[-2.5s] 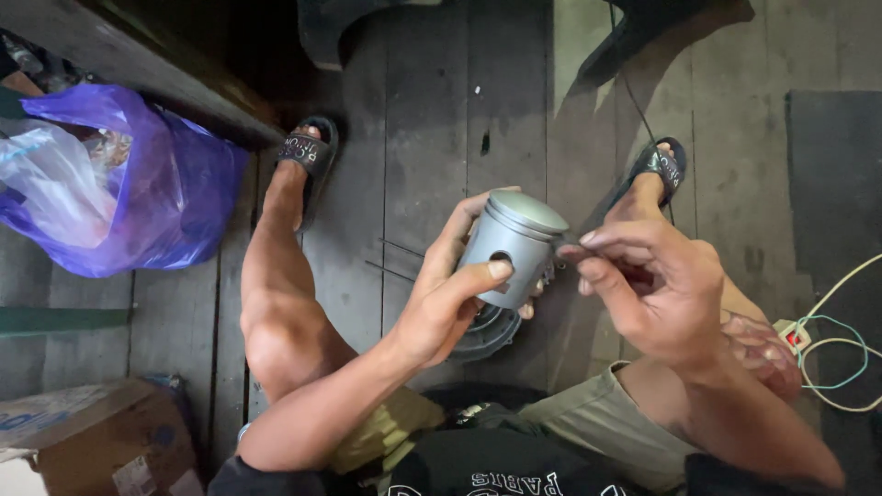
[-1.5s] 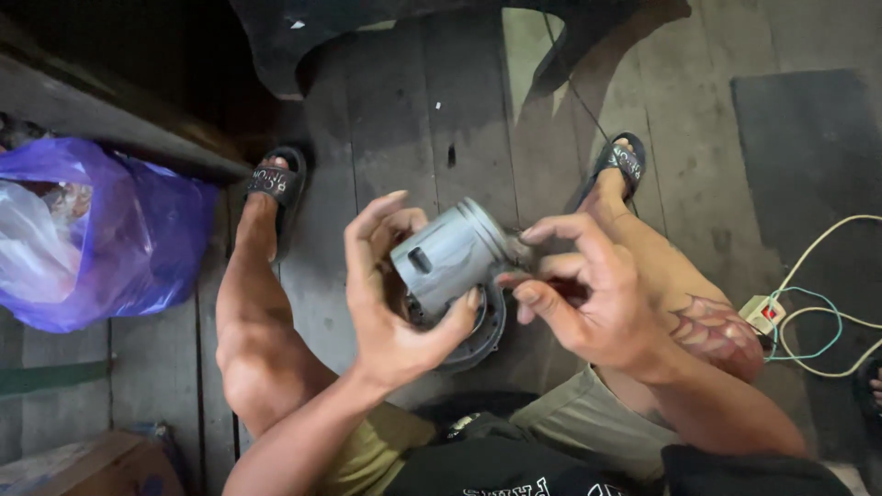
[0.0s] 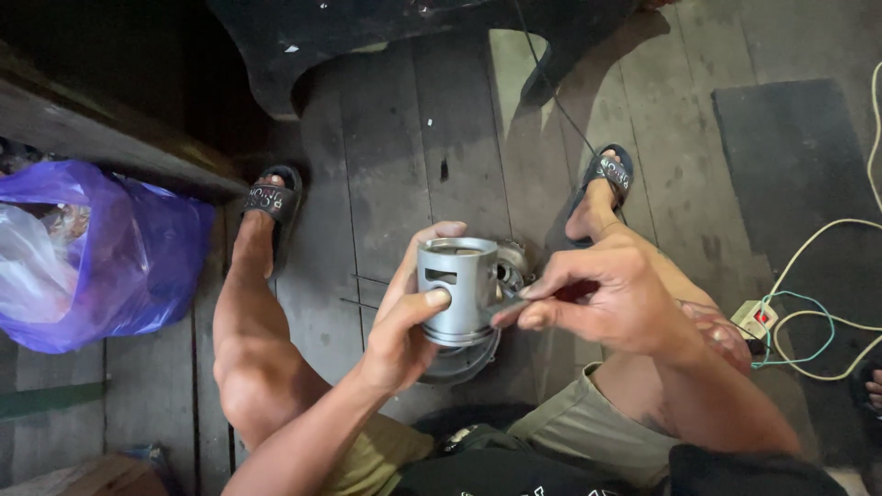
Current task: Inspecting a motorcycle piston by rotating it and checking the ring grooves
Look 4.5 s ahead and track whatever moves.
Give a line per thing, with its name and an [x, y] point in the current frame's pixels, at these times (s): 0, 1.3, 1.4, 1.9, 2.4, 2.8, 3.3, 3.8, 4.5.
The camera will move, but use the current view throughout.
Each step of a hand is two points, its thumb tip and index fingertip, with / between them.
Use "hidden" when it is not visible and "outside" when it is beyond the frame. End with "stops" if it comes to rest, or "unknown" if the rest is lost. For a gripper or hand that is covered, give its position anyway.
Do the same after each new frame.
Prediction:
silver motorcycle piston: [456, 291] [429, 251] [438, 255] [444, 249] [440, 255] [423, 253] [468, 261] [460, 262] [449, 241]
small folded reddish sandpaper: [513, 316] [479, 282] [493, 267] [508, 238] [520, 250] [488, 270] [499, 257] [487, 251] [489, 246]
left hand: [443, 295]/[462, 233] [437, 256]/[409, 236] [441, 261]/[419, 240] [426, 251]/[457, 227] [448, 295]/[406, 245] [432, 286]/[382, 247] [487, 286]/[443, 240] [488, 280]/[440, 241] [457, 258]/[407, 220]
right hand: [516, 319]/[531, 309] [497, 293]/[494, 283] [509, 284]/[505, 268] [528, 251]/[532, 240] [528, 260]/[542, 251] [499, 271]/[506, 261] [505, 263]/[521, 252] [498, 253]/[501, 247] [504, 255]/[503, 242]

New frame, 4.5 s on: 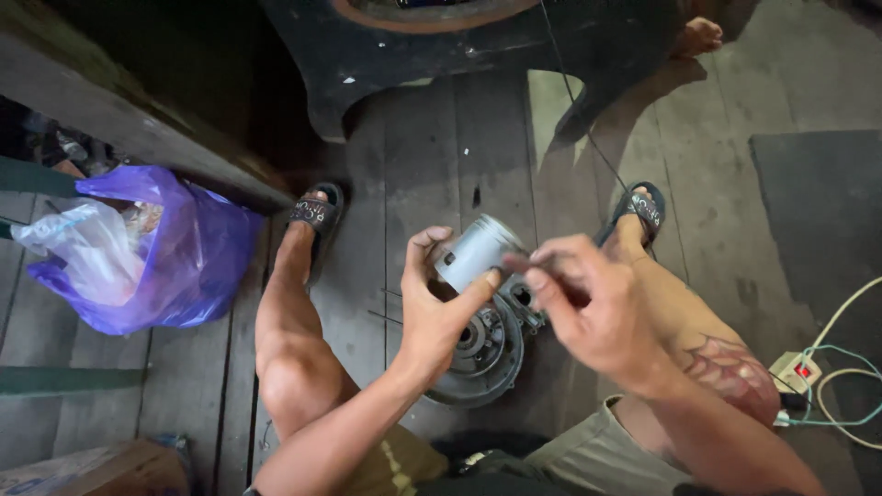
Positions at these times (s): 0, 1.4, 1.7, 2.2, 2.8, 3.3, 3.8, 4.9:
silver motorcycle piston: [480, 258] [485, 275] [474, 273] [458, 269] [475, 297] [461, 263] [471, 265] [463, 260]
small folded reddish sandpaper: [518, 263] [528, 267] [524, 267] [519, 276] [529, 276] [525, 286] [509, 306] [546, 266]
left hand: [487, 274]/[442, 236] [506, 307]/[459, 264] [499, 306]/[446, 262] [489, 297]/[415, 253] [514, 324]/[441, 263] [457, 273]/[444, 218] [456, 280]/[457, 217] [471, 282]/[437, 208]
right hand: [531, 272]/[531, 260] [537, 277]/[527, 242] [530, 274]/[521, 236] [530, 284]/[521, 245] [541, 274]/[509, 267] [536, 292]/[538, 300] [512, 310]/[523, 305] [558, 282]/[559, 285]

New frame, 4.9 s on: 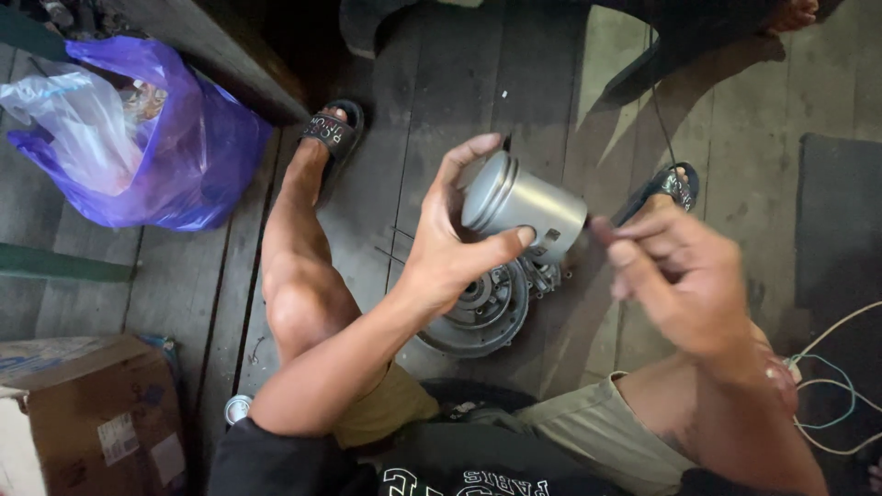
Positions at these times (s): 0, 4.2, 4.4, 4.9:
silver motorcycle piston: [524, 209] [322, 123] [321, 121] [334, 122]
small folded reddish sandpaper: [604, 231] outside outside outside
left hand: [531, 235]/[501, 145] [359, 155]/[273, 87] [358, 156]/[277, 86] [370, 152]/[291, 88]
right hand: [614, 251]/[614, 254] outside outside outside

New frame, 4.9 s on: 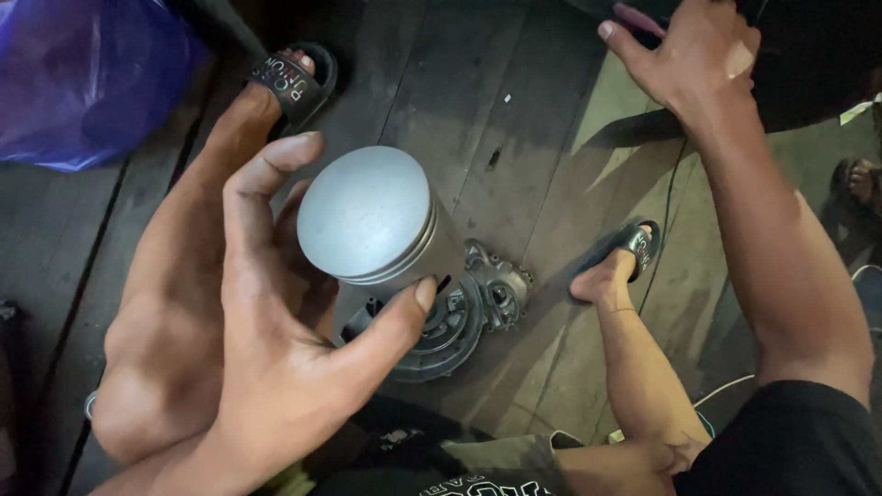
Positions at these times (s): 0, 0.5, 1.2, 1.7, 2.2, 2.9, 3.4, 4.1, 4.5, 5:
silver motorcycle piston: [380, 227] [397, 228] [404, 231] [429, 229] [491, 283] [441, 253] [455, 252] [459, 253] [458, 250] [533, 352]
small folded reddish sandpaper: [639, 19] [597, 5] outside [558, 18] [601, 110] [621, 16] hidden hidden [610, 14] [554, 423]
left hand: [425, 285]/[319, 153] [440, 290]/[335, 158] [445, 290]/[345, 157] [464, 280]/[380, 163] [509, 311]/[482, 224] [467, 297]/[421, 191] [480, 293]/[436, 187] [483, 295]/[441, 188] [483, 289]/[441, 184] [565, 404]/[552, 311]
right hand: [615, 35]/outside [559, 10]/outside [559, 5]/outside [539, 26]/outside [584, 111]/[682, 32] [583, 31]/outside [587, 18]/outside unknown

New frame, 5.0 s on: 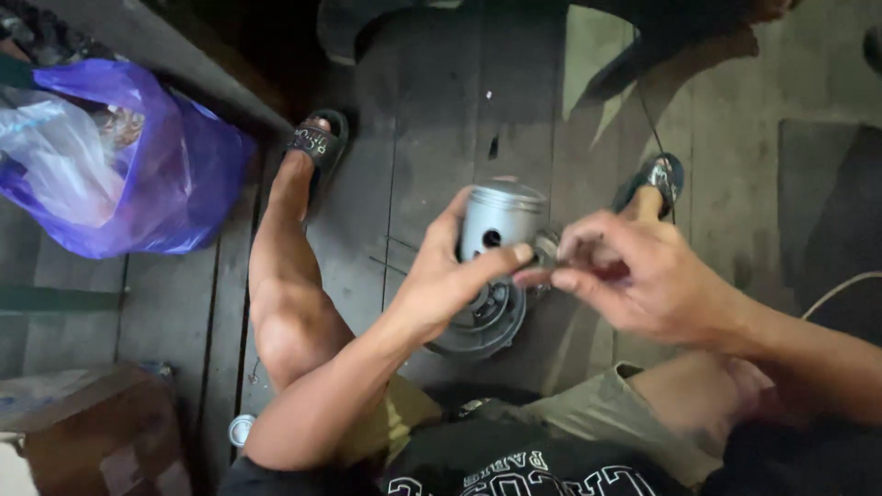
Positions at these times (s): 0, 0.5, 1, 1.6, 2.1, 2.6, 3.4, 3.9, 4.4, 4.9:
silver motorcycle piston: [500, 229] [550, 251] [570, 249] [660, 246] [669, 376] [678, 365] [614, 202] [601, 210] [602, 233] [591, 216]
small folded reddish sandpaper: [533, 277] [620, 241] [599, 269] [687, 277] [730, 389] [726, 352] [674, 225] [649, 222] [656, 241] [649, 230]
left hand: [525, 250]/[513, 202] [582, 296]/[556, 210] [571, 292]/[585, 202] [659, 293]/[627, 196] [686, 419]/[627, 317] [692, 406]/[661, 287] [623, 214]/[618, 181] [591, 249]/[617, 180] [636, 295]/[584, 186] [608, 272]/[568, 167]
right hand: [558, 279]/[564, 256] [632, 248]/[642, 228] [611, 277]/[605, 219] [710, 305]/[705, 231] [758, 433]/[743, 318] [757, 390]/[714, 291] [686, 240]/[671, 182] [664, 241]/[650, 189] [673, 263]/[651, 211] [667, 254]/[642, 183]

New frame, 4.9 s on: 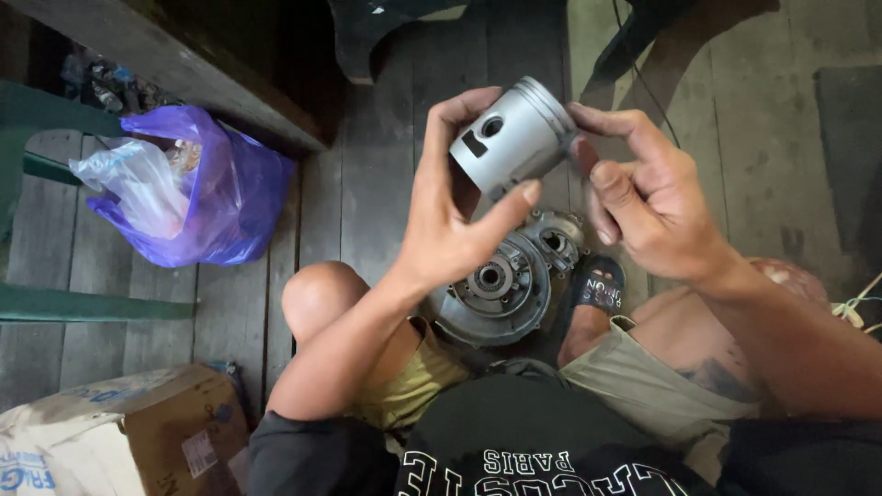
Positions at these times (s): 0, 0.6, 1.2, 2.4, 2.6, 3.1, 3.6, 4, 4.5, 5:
silver motorcycle piston: [513, 139] [543, 145] [526, 159] [542, 171] [537, 163] [522, 157] [524, 188] [536, 168] [546, 187] [545, 216]
small folded reddish sandpaper: [584, 154] [610, 146] [604, 183] [599, 196] [597, 170] [587, 170] [602, 203] [605, 158] [623, 182] [626, 210]
left hand: [531, 184]/[491, 102] [514, 165]/[566, 141] [521, 190]/[498, 145] [561, 214]/[523, 127] [543, 172]/[571, 142] [528, 165]/[528, 125] [485, 144]/[570, 212] [490, 138]/[560, 189] [511, 198]/[565, 211] [505, 226]/[584, 231]
right hand: [597, 171]/[575, 115] [621, 154]/[590, 117] [618, 192]/[606, 139] [602, 204]/[593, 129] [601, 176]/[577, 115] [597, 178]/[579, 128] [612, 208]/[587, 151] [612, 169]/[585, 118] [631, 189]/[599, 133] [631, 219]/[603, 164]

